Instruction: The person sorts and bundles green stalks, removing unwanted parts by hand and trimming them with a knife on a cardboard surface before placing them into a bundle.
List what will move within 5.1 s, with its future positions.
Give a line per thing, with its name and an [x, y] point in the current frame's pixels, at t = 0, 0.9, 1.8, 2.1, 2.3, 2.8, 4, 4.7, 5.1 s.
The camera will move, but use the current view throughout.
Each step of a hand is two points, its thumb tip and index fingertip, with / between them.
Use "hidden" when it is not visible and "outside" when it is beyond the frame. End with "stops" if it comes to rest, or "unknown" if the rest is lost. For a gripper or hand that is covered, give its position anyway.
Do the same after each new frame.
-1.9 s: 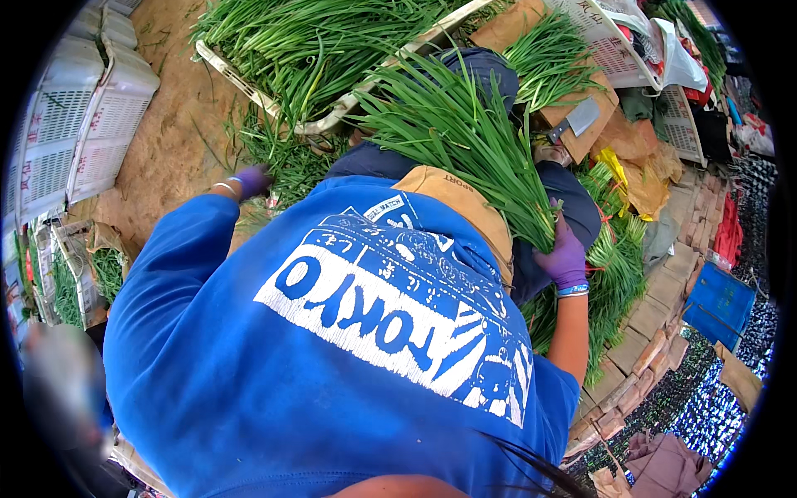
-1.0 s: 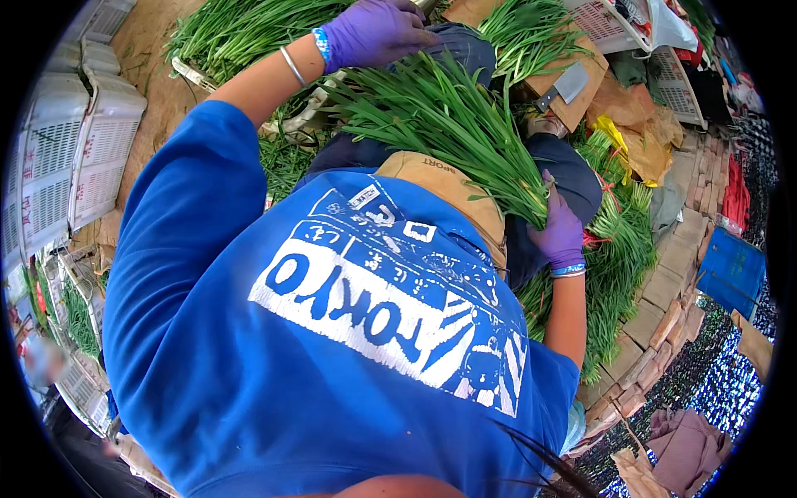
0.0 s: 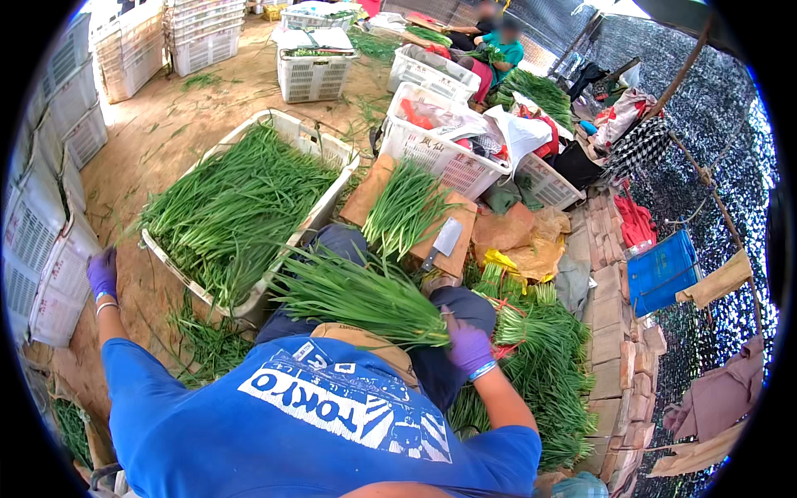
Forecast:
bunch of green chive stalks: [367, 299] [440, 143] [486, 273] [457, 269] [446, 272] [444, 285] [492, 316] [459, 350] [470, 339]
left hand: [116, 253]/[115, 249] [427, 309]/[446, 279] [416, 315]/[429, 295] [393, 316]/[416, 281] [411, 265]/[445, 238] [430, 301]/[468, 258] [419, 313]/[439, 261] [407, 313]/[415, 310] [370, 242]/[384, 248]
right hand: [453, 345]/[450, 309] [548, 178]/[532, 133] [433, 291]/[442, 269] [428, 276]/[446, 260] [428, 276]/[449, 260] [409, 291]/[419, 267] [501, 297]/[495, 300] [528, 381]/[521, 382] [508, 385]/[505, 380]

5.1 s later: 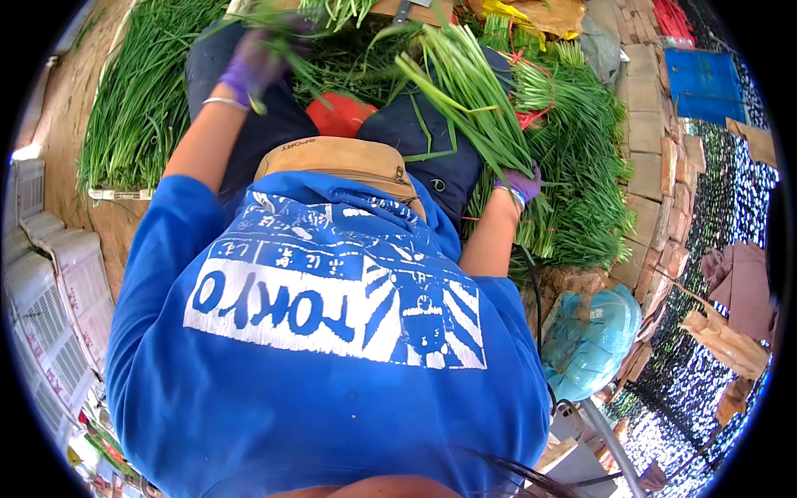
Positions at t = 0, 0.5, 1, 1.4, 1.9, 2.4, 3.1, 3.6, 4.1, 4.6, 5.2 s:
bunch of green chive stalks: [479, 106] [456, 88] [466, 94] [463, 99] [466, 99] [466, 97] [463, 99] [455, 106] [492, 142] [480, 143] [465, 118]
left hand: [299, 23]/[322, 22] [405, 97]/[409, 104] [372, 48]/[387, 48] [350, 41]/[365, 39] [379, 46]/[421, 65] [392, 78]/[398, 73] [395, 84]/[397, 73] [334, 80]/[354, 77] [474, 118]/[471, 52] [462, 101]/[461, 100] [312, 37]/[331, 26]
right hand: [537, 164]/[532, 157] [529, 153]/[523, 155] [531, 153]/[525, 151] [532, 155]/[528, 159] [533, 158]/[523, 147] [532, 158]/[525, 144] [532, 151]/[531, 148] [545, 150]/[541, 145] [598, 156]/[597, 152] [590, 162]/[593, 164] [576, 159]/[573, 155]

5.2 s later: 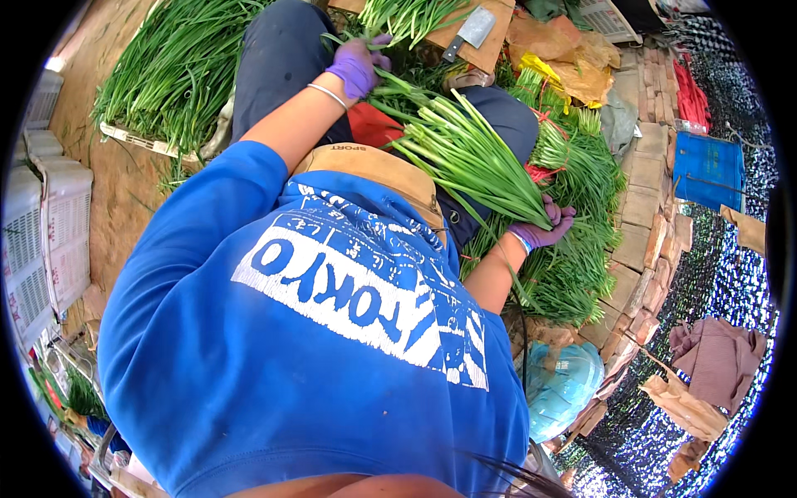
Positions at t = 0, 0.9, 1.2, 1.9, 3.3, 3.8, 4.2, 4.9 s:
bunch of green chive stalks: [483, 159] [481, 155] [478, 157] [477, 154] [472, 146] [474, 149] [468, 147] [465, 146]
left hand: [365, 43]/[385, 38] [415, 109]/[435, 102] [414, 71]/[419, 52] [419, 109]/[443, 80] [406, 96]/[418, 84] [425, 128]/[433, 114] [424, 130]/[438, 122] [394, 77]/[402, 60]
right hand: [575, 219]/[574, 214] [563, 217]/[562, 210] [567, 217]/[564, 212] [566, 209]/[563, 201] [547, 206]/[546, 202] [554, 208]/[553, 201] [551, 207]/[550, 201] [549, 202]/[547, 198]

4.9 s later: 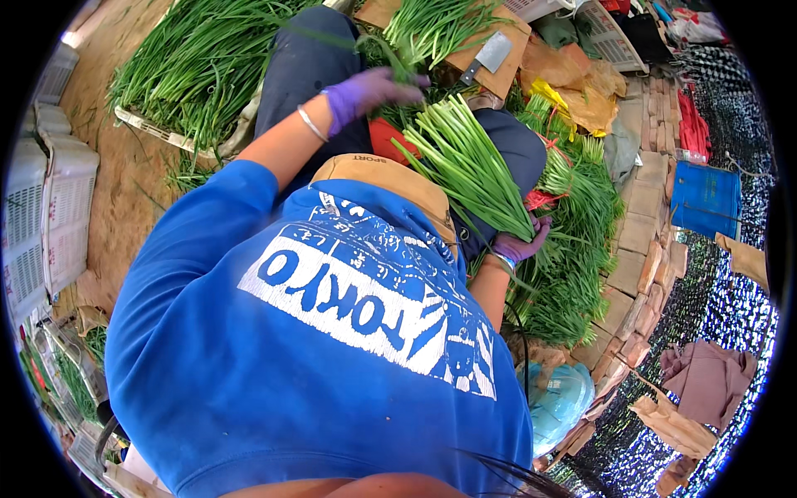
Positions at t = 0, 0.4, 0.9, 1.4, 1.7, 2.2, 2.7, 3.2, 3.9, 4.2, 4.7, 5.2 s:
bunch of green chive stalks: [476, 168] [475, 166] [476, 168] [474, 166] [476, 170] [475, 168] [472, 166] [484, 179] [601, 127] [609, 115] [645, 125] [637, 116]
left hand: [417, 96]/[425, 80] [424, 130]/[428, 119] [440, 141]/[445, 141] [388, 51]/[405, 53] [419, 126]/[424, 131] [435, 107]/[440, 102] [423, 90]/[422, 91] [430, 114]/[442, 124] [454, 77]/[489, 62] [447, 71]/[486, 54] [422, 118]/[443, 104] [565, 79]/[583, 63]
right hand: [552, 227]/[550, 224] [552, 224]/[550, 221] [552, 227]/[553, 222] [549, 227]/[549, 222] [551, 228]/[551, 223] [550, 227]/[550, 221] [546, 216]/[543, 213] [552, 219]/[541, 216] [706, 188]/[696, 176] [714, 148]/[703, 130] [730, 141]/[721, 125] [708, 119]/[697, 106]

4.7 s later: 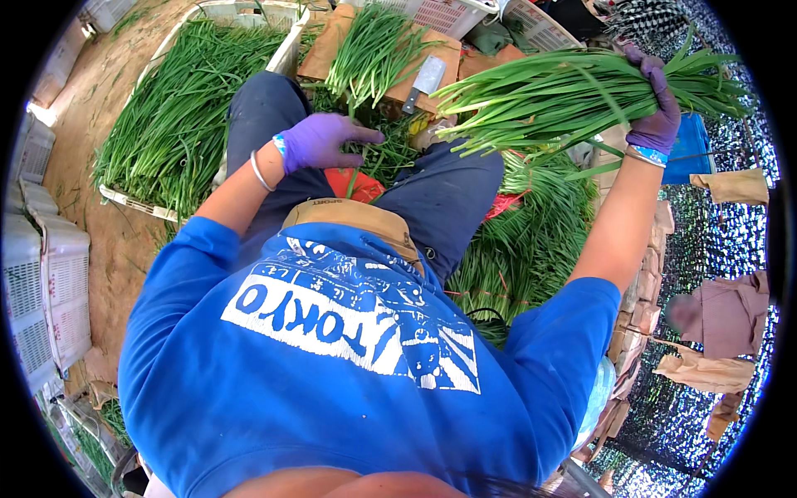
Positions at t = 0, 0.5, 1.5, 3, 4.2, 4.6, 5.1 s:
bunch of green chive stalks: [573, 97] [554, 91] [549, 105] [537, 90] [513, 110] [565, 129] [512, 97]
left hand: [367, 155]/[384, 138] [477, 83]/[490, 62] [363, 59]/[393, 52] [425, 101]/[429, 99] [356, 102]/[368, 114] [385, 149]/[390, 107] [409, 82]/[412, 62]
right hand: [659, 76]/[646, 66] [622, 63]/[607, 56] [629, 75]/[622, 69] [617, 57]/[605, 58] [618, 98]/[613, 98] [672, 137]/[666, 136] [631, 85]/[619, 82]

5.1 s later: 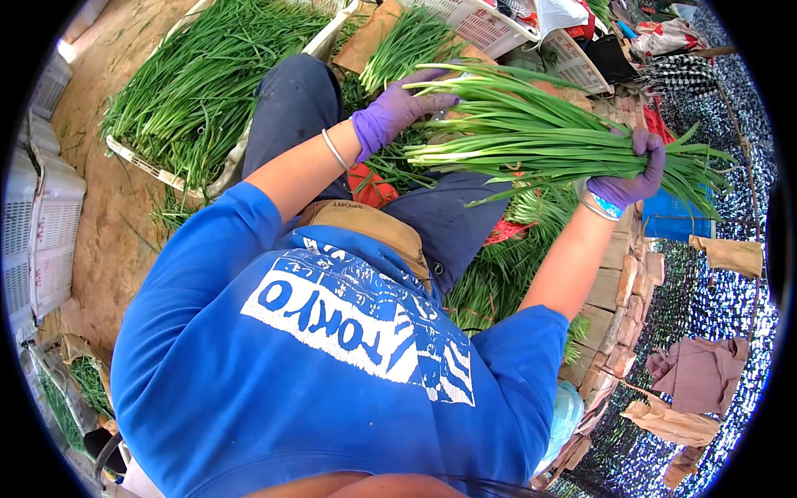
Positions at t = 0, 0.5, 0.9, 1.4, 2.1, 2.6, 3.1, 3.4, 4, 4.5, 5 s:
bunch of green chive stalks: [548, 137] [528, 130] [580, 126] [527, 77] [587, 141] [556, 99] [554, 110] [546, 106] [546, 114] [542, 99] [546, 105]
left hand: [455, 100]/[459, 79] [419, 95]/[437, 93] [395, 127]/[406, 110] [471, 102]/[495, 95] [379, 114]/[394, 68] [490, 127]/[480, 117] [463, 133]/[456, 113] [443, 124]/[430, 124] [422, 156]/[413, 153] [472, 117]/[466, 108] [459, 124]/[453, 104]
right hand: [660, 151]/[651, 147] [641, 132]/[632, 128] [665, 125]/[659, 121] [650, 101]/[647, 91] [666, 164]/[659, 156] [611, 74]/[603, 68] [618, 81]/[610, 76] [610, 72]/[596, 64] [612, 80]/[602, 71] [596, 66]/[583, 56] [579, 68]/[579, 65]

